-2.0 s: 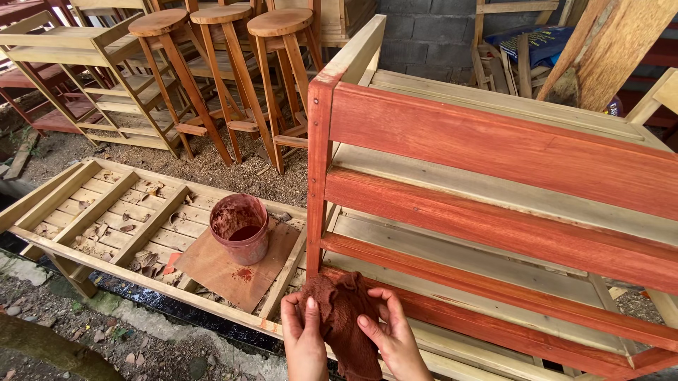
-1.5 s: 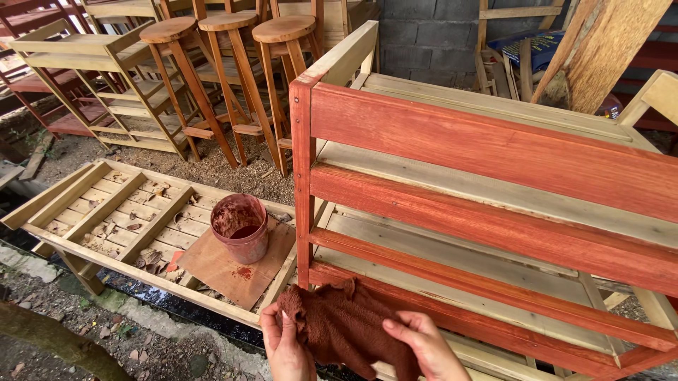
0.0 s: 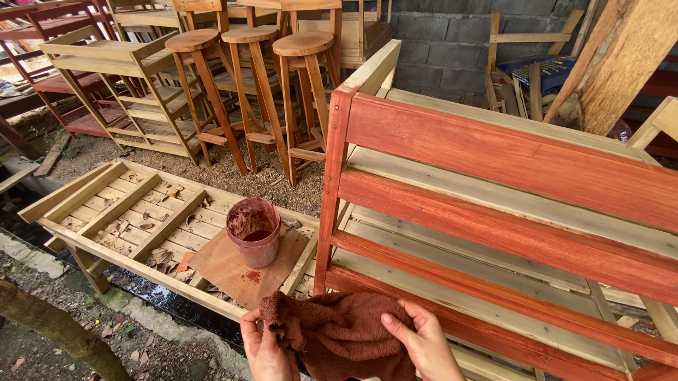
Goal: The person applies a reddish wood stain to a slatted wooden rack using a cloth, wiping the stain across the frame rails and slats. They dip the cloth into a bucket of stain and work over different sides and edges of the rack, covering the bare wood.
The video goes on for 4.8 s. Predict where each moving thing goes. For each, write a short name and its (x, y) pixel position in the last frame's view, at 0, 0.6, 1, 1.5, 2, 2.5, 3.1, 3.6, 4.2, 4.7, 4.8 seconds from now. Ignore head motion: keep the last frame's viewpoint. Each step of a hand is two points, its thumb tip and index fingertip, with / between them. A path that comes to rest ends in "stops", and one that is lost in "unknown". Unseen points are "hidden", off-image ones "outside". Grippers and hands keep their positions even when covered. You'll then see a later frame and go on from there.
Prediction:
reddish-brown staining cloth: (341, 333) (329, 329) (337, 336) (351, 344) (347, 328) (381, 340) outside outside outside outside outside
left hand: (270, 314)/(265, 310) (263, 310)/(255, 302) (272, 308)/(264, 301) (315, 326)/(319, 324) (322, 321)/(328, 322) (356, 325)/(363, 328) (484, 376)/outside outside outside outside outside
right hand: (385, 317)/(380, 308) (390, 317)/(399, 315) (407, 340)/(415, 354) (348, 322)/(361, 288) (355, 295)/(350, 274) (401, 313)/(396, 292) outside/(533, 355) outside outside outside outside

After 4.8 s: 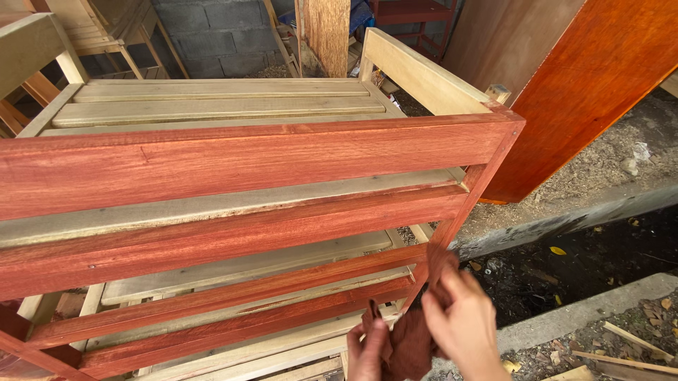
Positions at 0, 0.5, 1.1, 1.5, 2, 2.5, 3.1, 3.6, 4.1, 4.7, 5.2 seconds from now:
reddish-brown staining cloth: (409, 337) (422, 313) (412, 309) (409, 319) (403, 340) (391, 349) (377, 348) (386, 350) (376, 354) stops
left hand: (385, 321)/(370, 321) (419, 312)/(383, 293) (416, 314)/(390, 288) (404, 326)/(380, 305) (398, 346)/(374, 317) (381, 347)/(360, 324) (380, 358)/(358, 335) (387, 357)/(366, 335) (376, 362)/(355, 339) (385, 363)/(364, 340) (389, 365)/(369, 344)
right hand: (426, 288)/(438, 260) (427, 257)/(441, 234) (428, 259)/(434, 237) (429, 274)/(441, 255) (418, 296)/(420, 283) (417, 318)/(409, 313) (391, 314)/(396, 305) (401, 318)/(400, 312) (391, 314)/(393, 300) (402, 332)/(403, 315) (397, 332)/(395, 317)

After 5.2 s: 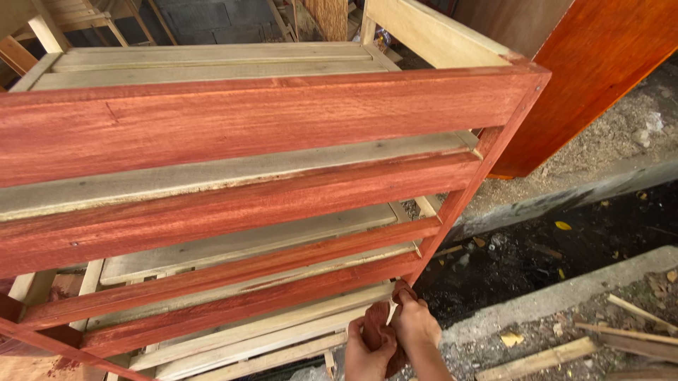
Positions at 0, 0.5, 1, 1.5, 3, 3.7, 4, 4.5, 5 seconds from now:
reddish-brown staining cloth: (383, 333) (380, 336) (376, 332) (297, 364) (388, 335) (250, 378) outside outside outside
left hand: (394, 340)/(373, 320) (382, 341)/(362, 322) (377, 338)/(355, 319) (287, 362)/(268, 352) (385, 341)/(369, 322) (235, 368)/(217, 363) outside outside (176, 355)/(179, 350)
right hand: (402, 308)/(400, 293) (403, 305)/(402, 290) (397, 301)/(398, 282) (315, 330)/(316, 309) (405, 314)/(404, 286) (269, 348)/(270, 325) (204, 357)/(189, 337) (180, 364)/(172, 347) (225, 364)/(250, 330)

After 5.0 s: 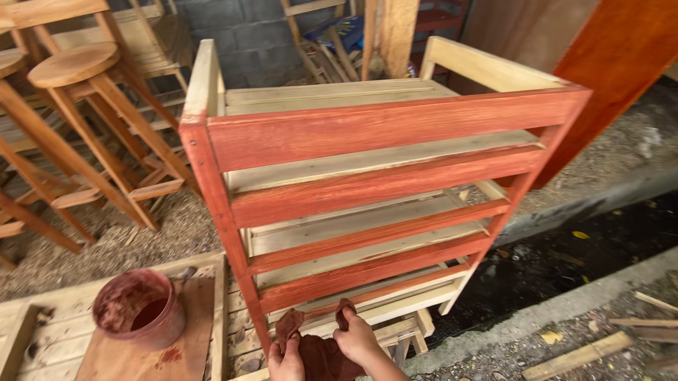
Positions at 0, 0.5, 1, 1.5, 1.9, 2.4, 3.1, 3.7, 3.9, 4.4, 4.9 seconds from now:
reddish-brown staining cloth: (321, 351) (376, 313) (435, 297) (464, 298) (452, 293) (439, 311) (436, 296) (450, 294) (444, 299) (436, 309) (419, 295)
left hand: (294, 324)/(293, 323) (348, 286)/(352, 273) (427, 265)/(432, 248) (435, 251)/(437, 249) (440, 247)/(445, 251) (450, 259)/(463, 260) (451, 247)/(452, 240) (461, 242)/(453, 242) (456, 228)/(444, 235) (428, 249)/(444, 256) (386, 306)/(371, 282)
right hand: (336, 329)/(347, 305) (394, 301)/(396, 294) (448, 286)/(425, 271) (530, 296)/(496, 284) (486, 300)/(480, 288) (461, 288)/(455, 269) (448, 287)/(452, 285) (475, 271)/(477, 272) (464, 290)/(468, 288) (463, 300)/(451, 286) (448, 320)/(437, 276)

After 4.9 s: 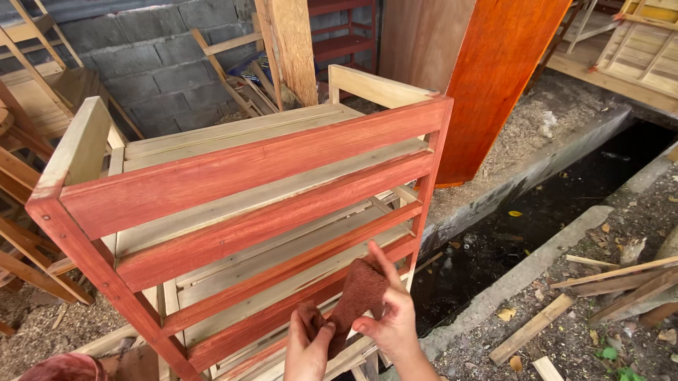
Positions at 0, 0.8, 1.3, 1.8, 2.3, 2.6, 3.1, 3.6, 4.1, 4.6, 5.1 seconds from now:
reddish-brown staining cloth: (350, 305) (316, 315) (267, 376) (252, 376) outside outside outside outside outside outside outside
left hand: (328, 322)/(312, 302) (346, 341)/(333, 311) (227, 367)/(223, 356) (196, 370)/(186, 365) (204, 364)/(197, 354) (200, 369)/(195, 356) (195, 376)/(189, 361) (196, 375)/(191, 361) (196, 373)/(192, 361) (194, 368)/(189, 356) (195, 364)/(190, 352)
right hand: (361, 323)/(355, 283) (286, 320)/(295, 278) (259, 328)/(266, 326) outside/(240, 353) outside/(203, 354) outside/(195, 374) outside outside outside outside outside/(215, 377)

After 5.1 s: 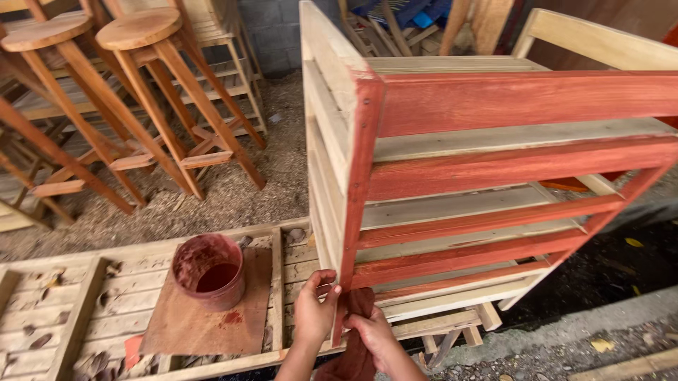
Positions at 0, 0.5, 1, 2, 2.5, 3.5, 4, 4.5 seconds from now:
reddish-brown staining cloth: (356, 339) (369, 335) (404, 323) (408, 315) (396, 322) (311, 313) (304, 296) (295, 312)
left hand: (339, 288)/(335, 275) (338, 284)/(333, 269) (331, 306)/(323, 286) (328, 330)/(319, 308) (334, 334)/(329, 316) (272, 308)/(266, 300) (243, 278)/(239, 288) (218, 289)/(222, 288)
right hand: (351, 317)/(348, 305) (354, 323)/(358, 310) (363, 315)/(360, 307) (402, 315)/(401, 301) (386, 320)/(393, 309) (298, 295)/(301, 286) (296, 281)/(299, 280) (288, 307)/(291, 306)

